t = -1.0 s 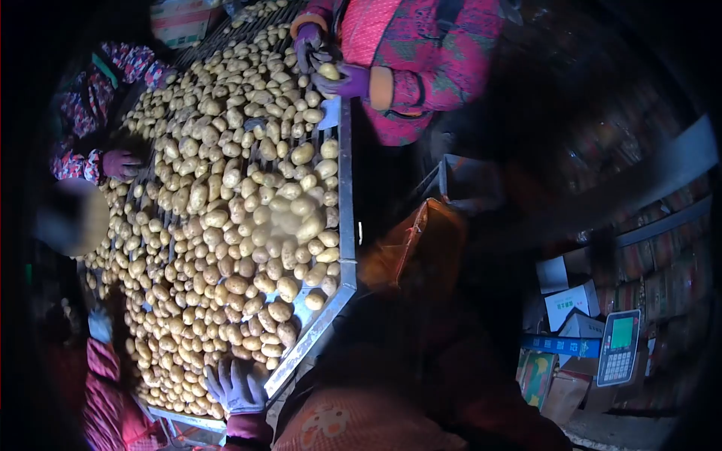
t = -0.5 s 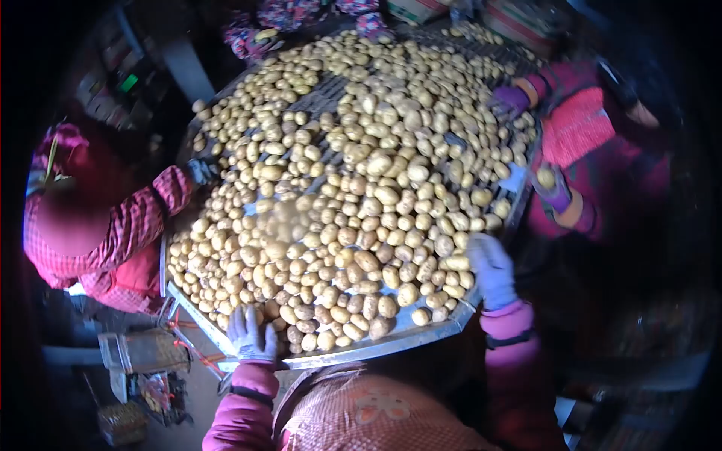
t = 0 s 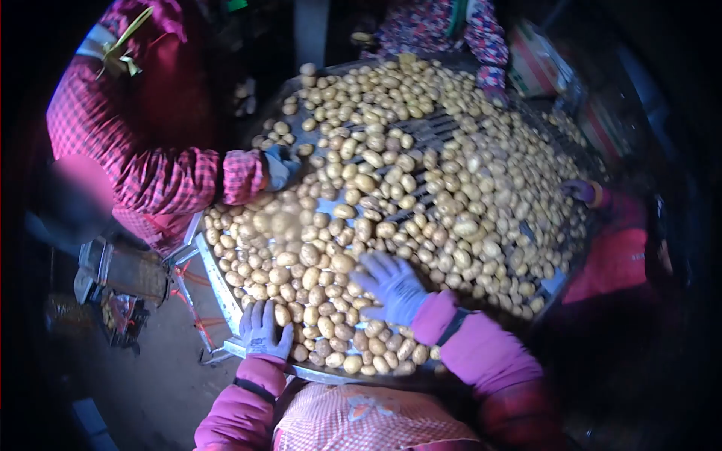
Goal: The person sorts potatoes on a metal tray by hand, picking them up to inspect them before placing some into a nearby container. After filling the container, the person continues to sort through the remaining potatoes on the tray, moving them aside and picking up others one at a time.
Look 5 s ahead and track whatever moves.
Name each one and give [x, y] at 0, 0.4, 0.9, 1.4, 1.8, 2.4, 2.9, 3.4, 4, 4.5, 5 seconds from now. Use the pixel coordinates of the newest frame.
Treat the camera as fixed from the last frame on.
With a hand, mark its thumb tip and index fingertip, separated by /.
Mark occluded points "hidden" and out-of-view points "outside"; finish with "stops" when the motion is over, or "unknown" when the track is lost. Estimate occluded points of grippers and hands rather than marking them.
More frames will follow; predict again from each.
pile of yellow potatoes: [338, 276] [319, 254] [282, 247] [333, 255] [315, 262] [339, 276] [324, 277] [299, 277] [305, 277] [295, 278] [288, 272]
left hand: [289, 328]/[270, 302] [289, 327]/[269, 300] [285, 327]/[266, 302] [283, 329]/[266, 303] [281, 328]/[267, 307] [288, 330]/[271, 305] [272, 336]/[256, 316] [244, 317]/[223, 308] [247, 313]/[225, 308] [246, 312]/[234, 316] [247, 314]/[227, 307]
right hand: [368, 309]/[357, 271] [345, 241]/[338, 222] [266, 263]/[257, 242] [380, 275]/[383, 243] [304, 368]/[295, 339] [436, 338]/[449, 308] [396, 364]/[394, 326] [351, 282]/[351, 252] [343, 291]/[341, 253] [320, 316]/[309, 282] [320, 317]/[305, 290]

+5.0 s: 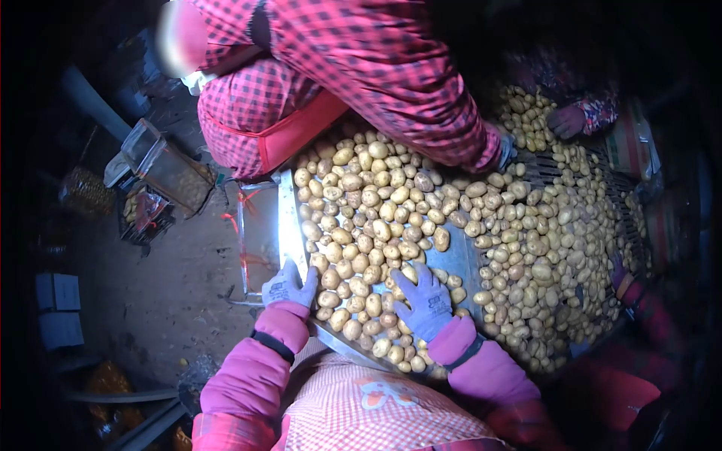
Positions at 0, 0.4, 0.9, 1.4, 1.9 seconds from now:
pile of yellow potatoes: [370, 246] [360, 250] [361, 259] [356, 252] [352, 256]
right hand: [396, 305]/[394, 273] [365, 228]/[363, 199] [366, 198]/[363, 170] [327, 221]/[337, 209] [333, 215]/[339, 205]

